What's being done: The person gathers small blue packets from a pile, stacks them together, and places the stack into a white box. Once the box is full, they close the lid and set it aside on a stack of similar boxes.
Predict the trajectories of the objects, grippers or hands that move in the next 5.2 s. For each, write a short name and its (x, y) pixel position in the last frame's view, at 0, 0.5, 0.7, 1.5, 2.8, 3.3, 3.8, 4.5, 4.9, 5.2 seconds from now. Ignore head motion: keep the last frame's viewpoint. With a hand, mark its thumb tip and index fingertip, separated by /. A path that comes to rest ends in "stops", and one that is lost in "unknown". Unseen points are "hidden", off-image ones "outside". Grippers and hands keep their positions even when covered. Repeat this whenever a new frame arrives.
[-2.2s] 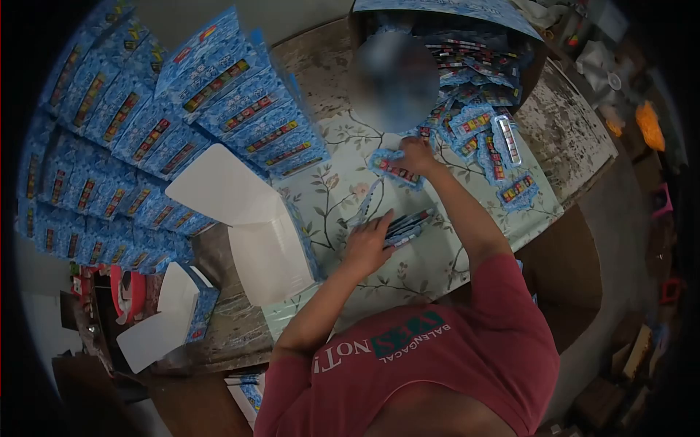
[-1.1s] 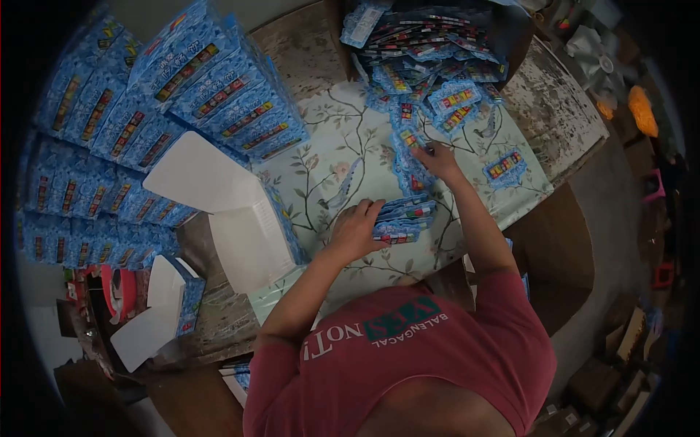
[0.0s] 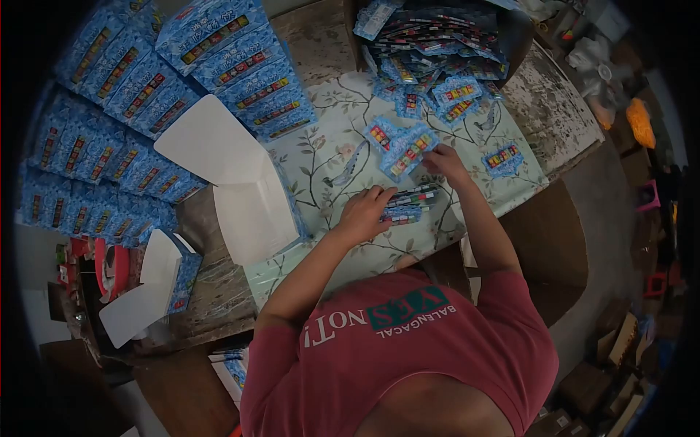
blue and white display box: (257, 215) (257, 215) (257, 215) (257, 215) (243, 220) (234, 214) stops
stack of blue packets: (407, 204) (404, 197) (401, 199) (403, 196) (273, 224) (279, 236) (251, 231) stops
stack of blue packets: hidden hidden hidden hidden hidden hidden hidden (424, 86) (384, 163) (356, 172)
small blue packet: (408, 153) (397, 169) hidden hidden hidden hidden hidden hidden hidden hidden
left hand: (388, 223)/(394, 190) (386, 217)/(385, 178) (384, 225)/(380, 183) (403, 218)/(374, 165) (234, 240)/(234, 230) (235, 244)/(237, 237) (210, 234)/(187, 231) (332, 178)/(324, 160) (380, 157)/(385, 158) (347, 177)/(343, 165)
right hand: (424, 153)/(425, 155) (415, 174)/(413, 161) (395, 152)/(406, 149) (421, 221)/(415, 177) (237, 212)/(247, 192) (254, 233)/(259, 215) (421, 63)/(417, 76) (423, 85)/(431, 90) (389, 180)/(387, 179) (404, 131)/(410, 134)

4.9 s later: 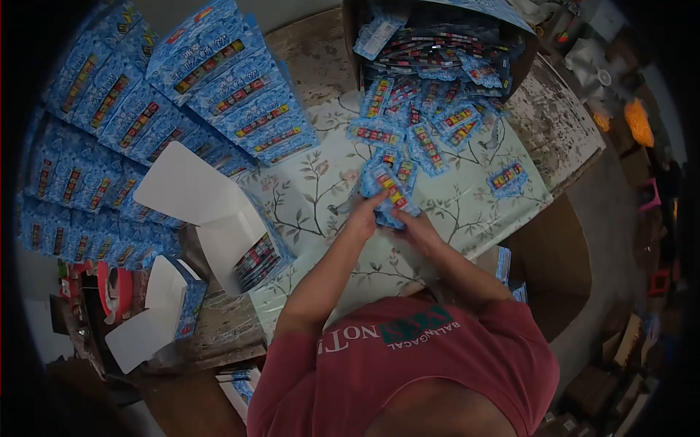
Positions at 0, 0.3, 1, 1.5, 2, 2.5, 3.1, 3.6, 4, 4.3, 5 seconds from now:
stack of blue packets: (389, 190) (362, 201) (372, 208) (369, 213) (378, 213) (377, 218) (380, 224) (378, 218) (393, 224) (385, 212) (235, 236)
small blue packet: (375, 134) (375, 134) (360, 151) (372, 197) (381, 200) hidden hidden hidden hidden hidden hidden
small blue packet: (427, 150) (427, 150) (427, 150) (427, 150) (427, 150) (427, 150) (389, 159) (376, 207) hidden hidden hidden
left hand: (386, 185)/(390, 184) (353, 207)/(348, 194) (364, 229)/(357, 194) (364, 228)/(347, 194) (369, 228)/(353, 196) (359, 233)/(351, 193) (361, 241)/(357, 202) (356, 239)/(338, 198) (390, 245)/(355, 197) (380, 235)/(351, 191) (264, 253)/(247, 243)
right hand: (395, 209)/(392, 206) (410, 158)/(415, 159) (374, 158)/(378, 131) (391, 201)/(385, 189) (411, 196)/(408, 194) (381, 202)/(387, 205) (395, 156)/(394, 147) (390, 210)/(384, 202) (412, 244)/(406, 208) (405, 233)/(398, 199) (244, 245)/(237, 217)

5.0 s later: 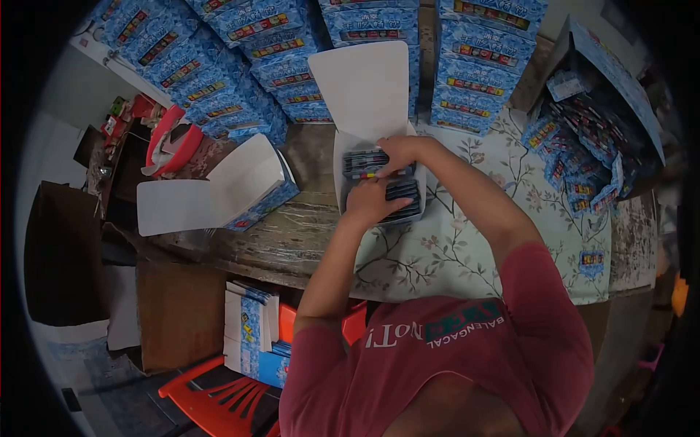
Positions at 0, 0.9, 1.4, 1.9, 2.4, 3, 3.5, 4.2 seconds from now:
blue and white display box: (378, 177) (377, 191) (393, 184) stops
stack of blue packets: (396, 201) (406, 211) stops
stack of blue packets: (370, 164) (375, 195) (409, 178) stops
small blue packet: (592, 262) (592, 262) (592, 262) (537, 209) (533, 211) (506, 223) (491, 229) hidden
small blue packet: hidden hidden hidden hidden (580, 185) (514, 166) stops
small blue packet: hidden hidden hidden hidden hidden (574, 189) (572, 229) (541, 196)
left hand: (405, 198)/(387, 179) (346, 196)/(340, 193) (361, 172)/(353, 161) (533, 242)/(542, 212) (530, 230)/(539, 212) (513, 243)/(521, 217) (497, 254)/(497, 223) (470, 252)/(491, 235)
right hand: (380, 179)/(380, 148) (351, 182)/(362, 176) (591, 217)/(601, 216) (606, 190)/(628, 196) (577, 201)/(593, 190) (579, 202)/(588, 201) (580, 226)/(580, 219) (544, 222)/(549, 205)

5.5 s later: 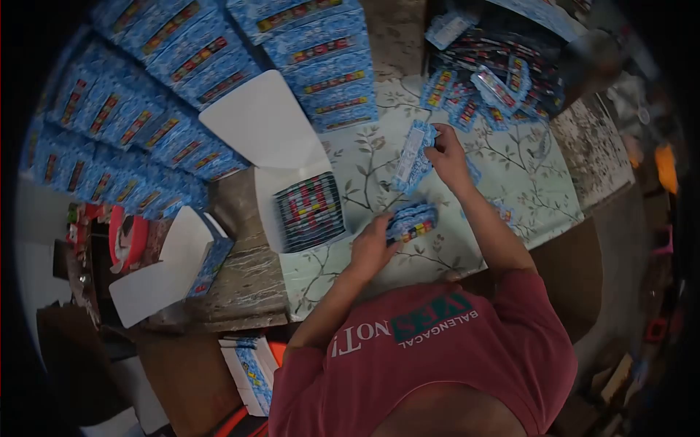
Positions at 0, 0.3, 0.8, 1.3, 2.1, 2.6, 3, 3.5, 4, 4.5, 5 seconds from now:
blue and white display box: (301, 208) (301, 208) (301, 208) (301, 208) (345, 214) (383, 206) stops
stack of blue packets: (410, 223) (413, 201) (410, 224) (335, 170) (327, 186) (327, 186) hidden hidden hidden hidden hidden
small blue packet: (413, 157) (444, 223) hidden hidden hidden hidden hidden hidden hidden hidden hidden
small blue packet: (466, 169) (466, 169) (466, 169) (466, 169) (466, 169) (466, 169) (456, 162) (444, 168) (401, 134) (420, 145) (413, 145)
left hand: (400, 244)/(390, 215) (409, 226)/(395, 192) (398, 228)/(383, 190) (285, 209)/(266, 194) (295, 221)/(292, 230) (334, 210)/(325, 218) (397, 189)/(377, 153) (394, 211)/(372, 175) (395, 203)/(374, 168) (397, 208)/(379, 170) (401, 228)/(385, 190)
right hand: (427, 150)/(432, 128) (458, 211)/(459, 186) (419, 231)/(412, 202) (353, 189)/(352, 156) (378, 182)/(388, 183) (424, 187)/(434, 194) (432, 162)/(435, 161) (454, 162)/(465, 154) (432, 136)/(433, 129) (444, 147)/(446, 140) (439, 149)/(440, 139)

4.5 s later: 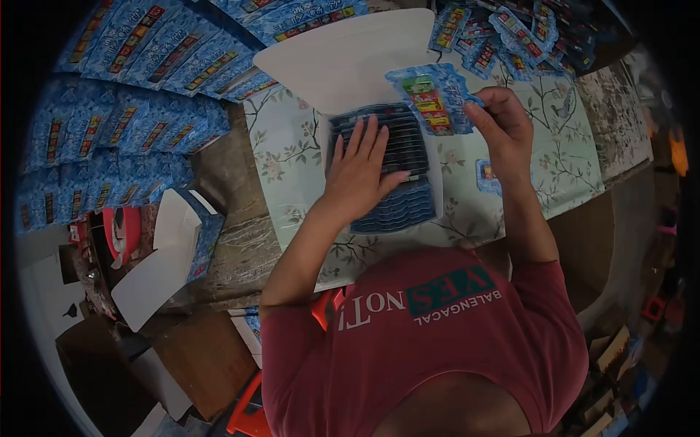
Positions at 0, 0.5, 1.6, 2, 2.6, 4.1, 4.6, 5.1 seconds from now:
left hand: (405, 175)/(381, 128) (410, 202)/(390, 155) (329, 197)/(312, 173) (373, 162)/(320, 138) (350, 141)/(328, 127) (352, 202)/(335, 167) (332, 124)/(332, 112) (379, 240)/(371, 201)
right hand: (469, 109)/(471, 99) (464, 112)/(465, 99) (423, 165)/(426, 142) (398, 138)/(413, 105) (416, 103)/(413, 88) (408, 118)/(414, 96) (414, 107)/(403, 102) (416, 238)/(408, 202)

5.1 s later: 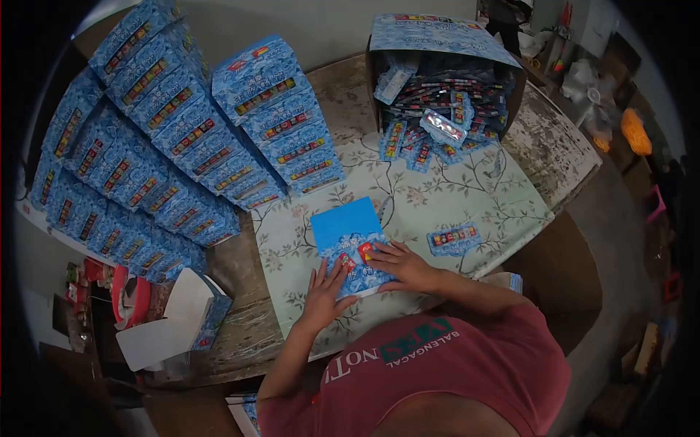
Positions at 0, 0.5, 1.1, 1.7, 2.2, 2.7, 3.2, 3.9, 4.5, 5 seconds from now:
blue and white display box: (352, 246) (353, 244) (358, 243) (239, 45) (242, 50) stops
blue and white display box: (197, 309) (197, 309) (197, 309) (197, 309) (194, 310) (327, 246) (256, 278) stops
small blue packet: (454, 238) (454, 238) (454, 238) (454, 238) (454, 238) (446, 245) (401, 231) (401, 231) (404, 230) (410, 245)
stack of blue packets: hidden hidden hidden hidden hidden hidden hidden hidden (414, 169) (407, 212)
left hand: (354, 298)/(344, 268) (351, 295)/(349, 270) (360, 292)/(317, 256) (223, 59)/(192, 50) (207, 258)/(178, 260) (344, 300)/(348, 287) (302, 290)/(297, 270) (377, 262)/(369, 242) (392, 233)/(387, 224) (400, 224)/(398, 221)
right hand: (382, 291)/(370, 265) (380, 287)/(371, 270) (393, 261)/(390, 232) (256, 19)/(266, 9) (397, 186)/(395, 174) (425, 255)/(421, 232) (422, 156)/(429, 144) (398, 114)/(396, 110) (430, 179)/(424, 165) (426, 241)/(433, 219)

